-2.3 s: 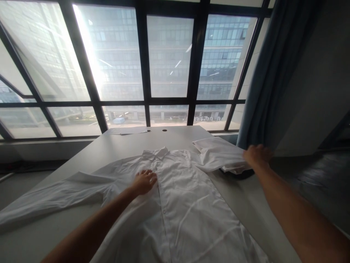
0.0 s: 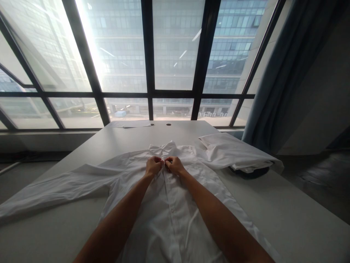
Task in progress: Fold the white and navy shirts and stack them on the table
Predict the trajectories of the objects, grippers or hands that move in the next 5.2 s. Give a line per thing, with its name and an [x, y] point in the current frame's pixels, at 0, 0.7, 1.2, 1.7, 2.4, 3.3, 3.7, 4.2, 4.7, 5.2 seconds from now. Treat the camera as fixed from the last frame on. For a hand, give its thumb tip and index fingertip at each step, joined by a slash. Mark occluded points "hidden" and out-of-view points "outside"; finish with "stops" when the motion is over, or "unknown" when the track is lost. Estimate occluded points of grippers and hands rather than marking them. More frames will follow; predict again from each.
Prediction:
white button-up shirt: [168, 199] [168, 200] [168, 200] [168, 200] [167, 199] [165, 196] [164, 192] stops
left hand: [162, 161]/[162, 160] [163, 162]/[163, 161] [162, 163]/[162, 161] [163, 162]/[161, 162] [162, 163]/[164, 161] [159, 161]/[157, 159] [152, 148]/[151, 145] [153, 143]/[150, 144] [151, 145]/[148, 141] [158, 153]/[155, 148]
right hand: [165, 162]/[163, 162] [164, 163]/[163, 165] [164, 164]/[164, 165] [165, 162]/[165, 164] [168, 161]/[168, 160] [173, 153]/[177, 154] [170, 146]/[171, 143] [170, 141]/[173, 144] [169, 145]/[171, 140] [167, 148]/[171, 142]

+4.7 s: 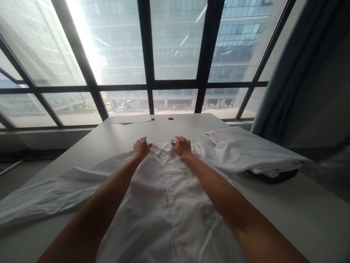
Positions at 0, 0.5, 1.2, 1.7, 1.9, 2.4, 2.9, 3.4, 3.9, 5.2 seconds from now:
white button-up shirt: [168, 196] [168, 195] [173, 209] [181, 239] [180, 243] [183, 244] [183, 244] [183, 246] [180, 247] [180, 252]
left hand: [151, 143]/[148, 138] [159, 152]/[156, 146] [163, 173]/[160, 163] [181, 259]/[174, 221] [176, 258]/[175, 254] outside outside/[186, 261] outside/[179, 258] outside outside
right hand: [172, 142]/[175, 137] [170, 146]/[175, 139] [173, 168]/[177, 160] [183, 217]/[185, 212] [182, 262]/[192, 261] outside outside outside outside outside

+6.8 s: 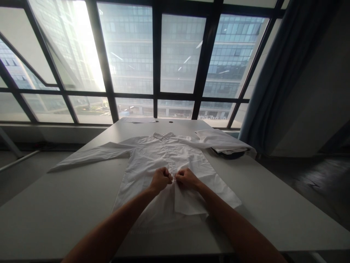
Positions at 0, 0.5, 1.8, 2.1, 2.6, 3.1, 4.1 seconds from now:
left hand: [172, 180]/[166, 176] [177, 174]/[172, 184] [171, 183]/[173, 174] [176, 199]/[176, 176] [177, 214]/[176, 194] [171, 216]/[172, 223] [168, 169]/[166, 161]
right hand: [176, 177]/[177, 181] [174, 178]/[174, 180] [176, 178]/[179, 181] [178, 191]/[177, 170] [181, 202]/[179, 188] [193, 209]/[190, 215] [175, 163]/[177, 155]

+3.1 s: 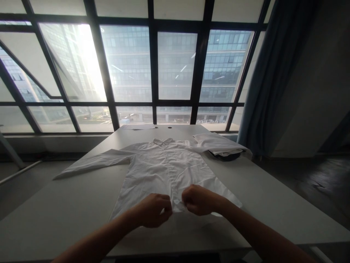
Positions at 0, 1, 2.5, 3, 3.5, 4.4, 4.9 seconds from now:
left hand: [169, 215]/[170, 221] [167, 173]/[165, 165] unknown
right hand: [190, 208]/[187, 214] [174, 166]/[176, 159] [180, 157]/[183, 153] [180, 157]/[183, 153] [179, 158]/[179, 156] [169, 170]/[178, 177] [172, 179]/[173, 181]

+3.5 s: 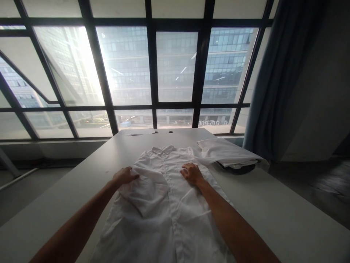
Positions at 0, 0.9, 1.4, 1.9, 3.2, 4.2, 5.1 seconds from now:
left hand: [139, 174]/[135, 172] [146, 159]/[144, 159] [141, 160]/[139, 160] [137, 154]/[135, 159] [147, 158]/[144, 153] [155, 170]/[153, 163] [135, 170]/[136, 166]
right hand: [181, 171]/[182, 169] [170, 194]/[182, 201] [174, 207]/[175, 208] [174, 202]/[179, 201] [177, 199]/[174, 194] [166, 210]/[163, 186] [223, 152]/[223, 153]

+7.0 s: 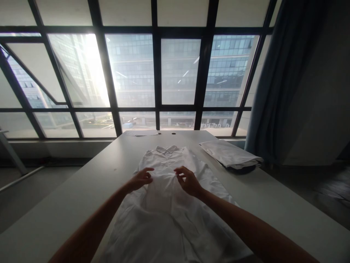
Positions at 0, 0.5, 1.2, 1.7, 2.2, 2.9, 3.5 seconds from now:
white button-up shirt: [172, 197] [172, 202] [172, 200] [172, 202] [172, 196] [170, 182] [169, 184]
left hand: [153, 184]/[155, 174] [145, 207]/[148, 192] [141, 207]/[142, 202] [147, 201]/[148, 193] [168, 220]/[172, 200] [155, 159]/[152, 155] [155, 159]/[152, 155]
right hand: [177, 178]/[173, 175] [177, 203]/[172, 203] [175, 200]/[172, 185] [169, 208]/[165, 208] [183, 176]/[183, 169] [179, 154]/[183, 150] [186, 149]/[187, 149]

